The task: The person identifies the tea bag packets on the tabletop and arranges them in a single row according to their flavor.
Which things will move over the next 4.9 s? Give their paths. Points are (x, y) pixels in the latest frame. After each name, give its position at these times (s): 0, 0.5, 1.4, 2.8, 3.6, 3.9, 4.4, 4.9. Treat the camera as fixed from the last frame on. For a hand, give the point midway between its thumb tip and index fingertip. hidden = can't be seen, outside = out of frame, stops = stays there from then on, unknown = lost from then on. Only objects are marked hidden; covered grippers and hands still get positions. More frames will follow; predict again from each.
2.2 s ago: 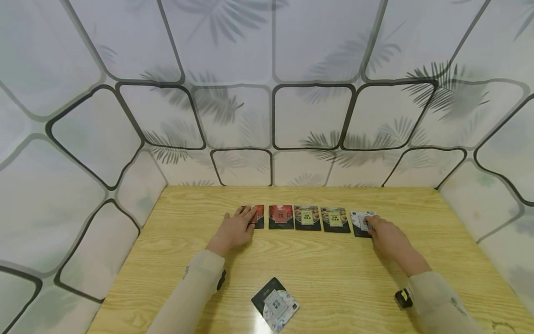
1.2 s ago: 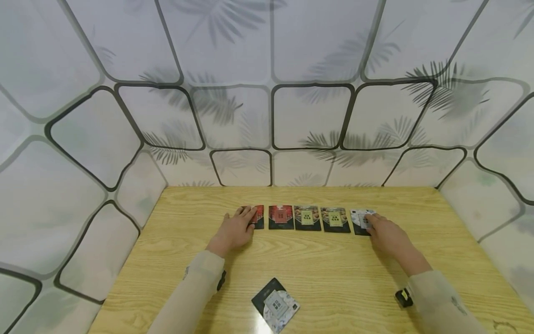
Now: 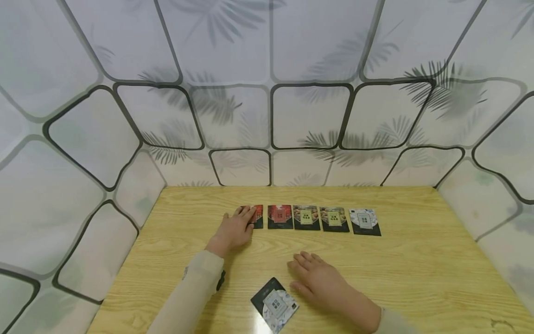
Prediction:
gray and black tea bag packet: (275, 304) (274, 305) (278, 301) (298, 284) (322, 273) (330, 270) (341, 268) (343, 267)
right hand: (289, 272) (268, 297) (270, 300) (303, 281) (325, 271) (333, 269) (343, 266) (344, 263)

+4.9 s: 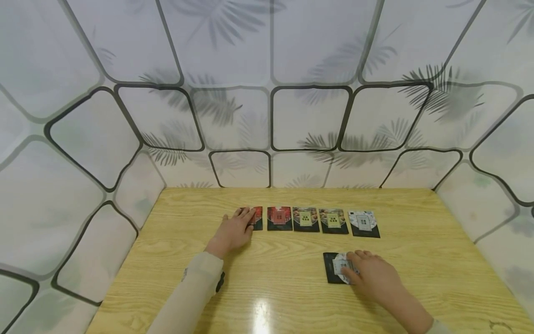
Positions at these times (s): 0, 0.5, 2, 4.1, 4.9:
gray and black tea bag packet: (342, 268) (341, 267) (371, 259) (399, 242) (395, 231)
right hand: (343, 264) (335, 266) (361, 262) (390, 241) (386, 230)

